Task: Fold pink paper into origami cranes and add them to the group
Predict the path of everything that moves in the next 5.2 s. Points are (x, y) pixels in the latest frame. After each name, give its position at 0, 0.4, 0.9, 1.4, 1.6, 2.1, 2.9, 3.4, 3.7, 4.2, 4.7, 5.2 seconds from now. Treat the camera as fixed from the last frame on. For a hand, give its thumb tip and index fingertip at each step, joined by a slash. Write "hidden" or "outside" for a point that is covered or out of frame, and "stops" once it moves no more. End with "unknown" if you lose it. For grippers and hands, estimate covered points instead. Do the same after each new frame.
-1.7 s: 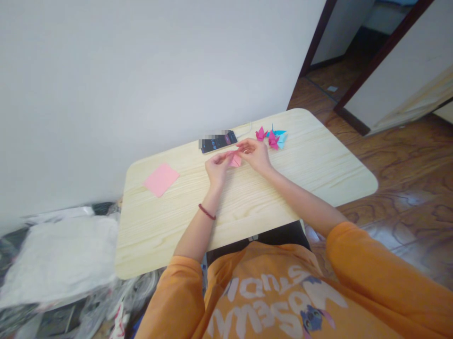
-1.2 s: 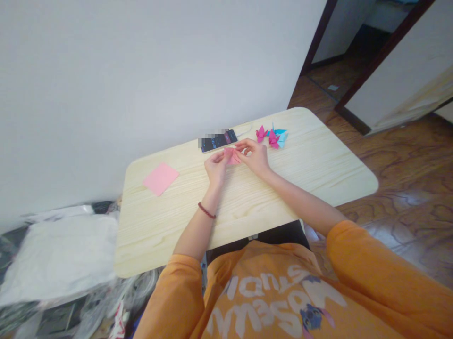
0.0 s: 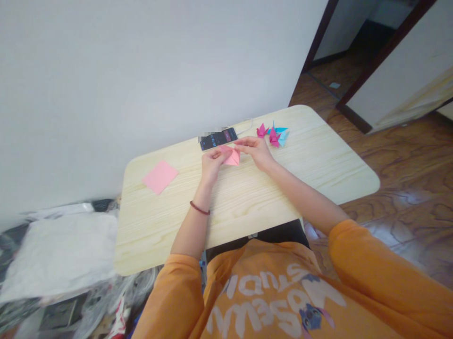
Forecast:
left hand: (232, 151)/(229, 149) (231, 151)/(230, 149) (232, 151)/(230, 150) (233, 152)/(230, 150) (233, 153)/(229, 151) (234, 155)/(229, 150) (229, 150)/(225, 147) (229, 149)/(225, 147) (231, 151)/(228, 148) (232, 151)/(228, 149) (227, 147)/(224, 148) (223, 146)/(219, 147)
right hand: (233, 147)/(234, 143) (235, 149)/(237, 147) (234, 152)/(237, 148) (233, 150)/(236, 148) (232, 151)/(235, 148) (232, 153)/(235, 149) (230, 156)/(236, 154) (230, 158)/(233, 154) (229, 159)/(237, 156) (228, 161)/(238, 158) (230, 162)/(236, 156) (230, 156)/(234, 154)

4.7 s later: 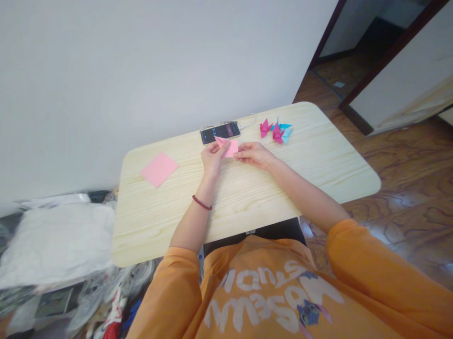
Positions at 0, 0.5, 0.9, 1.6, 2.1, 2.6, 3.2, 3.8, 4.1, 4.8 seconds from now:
partly folded pink origami paper: (229, 148) (225, 146) (227, 146) (233, 149) (227, 148) (235, 151) (241, 157) stops
left hand: (230, 141)/(226, 143) (225, 140)/(221, 141) (226, 140)/(222, 142) (232, 141)/(227, 145) (226, 141)/(222, 143) (238, 147)/(231, 143) (243, 156)/(240, 152) (246, 153)/(243, 157) stops
right hand: (232, 157)/(238, 151) (233, 151)/(236, 148) (233, 154)/(235, 147) (234, 148)/(240, 150) (236, 145)/(239, 146) (235, 146)/(239, 144) (236, 146)/(238, 145) (236, 144)/(242, 147) (237, 139)/(244, 146) (237, 139)/(243, 145)

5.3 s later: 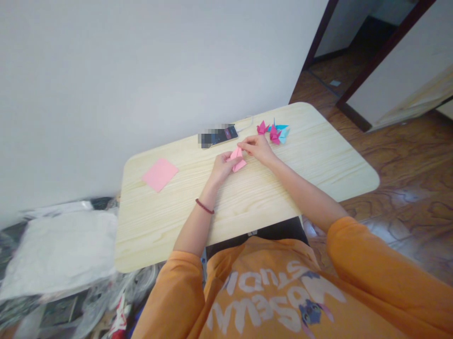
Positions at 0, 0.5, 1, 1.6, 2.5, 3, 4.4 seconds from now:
partly folded pink origami paper: (238, 159) (233, 157) (232, 156) (228, 152) (230, 154) (232, 156) (233, 157)
left hand: (243, 158)/(241, 159) (239, 154)/(235, 148) (237, 152)/(232, 148) (232, 150)/(224, 148) (235, 151)/(228, 149) (238, 154)/(231, 151) (239, 155)/(232, 151)
right hand: (235, 144)/(241, 149) (235, 141)/(242, 147) (235, 140)/(241, 147) (231, 155)/(236, 155) (233, 150)/(237, 150) (239, 147)/(242, 146) (236, 137)/(243, 148)

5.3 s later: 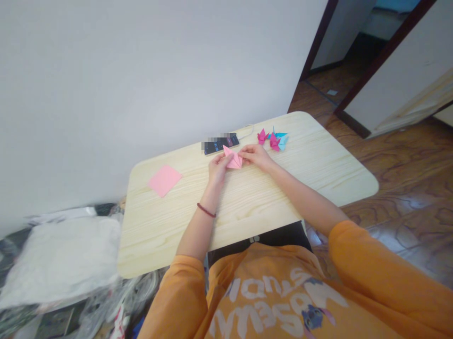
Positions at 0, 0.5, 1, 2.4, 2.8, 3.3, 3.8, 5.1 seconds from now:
partly folded pink origami paper: (233, 159) (230, 161) (230, 162) (239, 163) (239, 162) (241, 155) (239, 159) (241, 160)
left hand: (234, 154)/(230, 154) (229, 154)/(224, 148) (230, 156)/(232, 152) (235, 156)/(233, 156) (235, 155)/(234, 154) (239, 157)/(240, 153) (235, 156)/(227, 146) (239, 159)/(240, 153)
right hand: (235, 155)/(240, 155) (237, 159)/(235, 153) (235, 161)/(233, 154) (241, 157)/(239, 156) (235, 157)/(241, 155) (242, 150)/(247, 150) (240, 153)/(240, 152) (240, 153)/(247, 150)

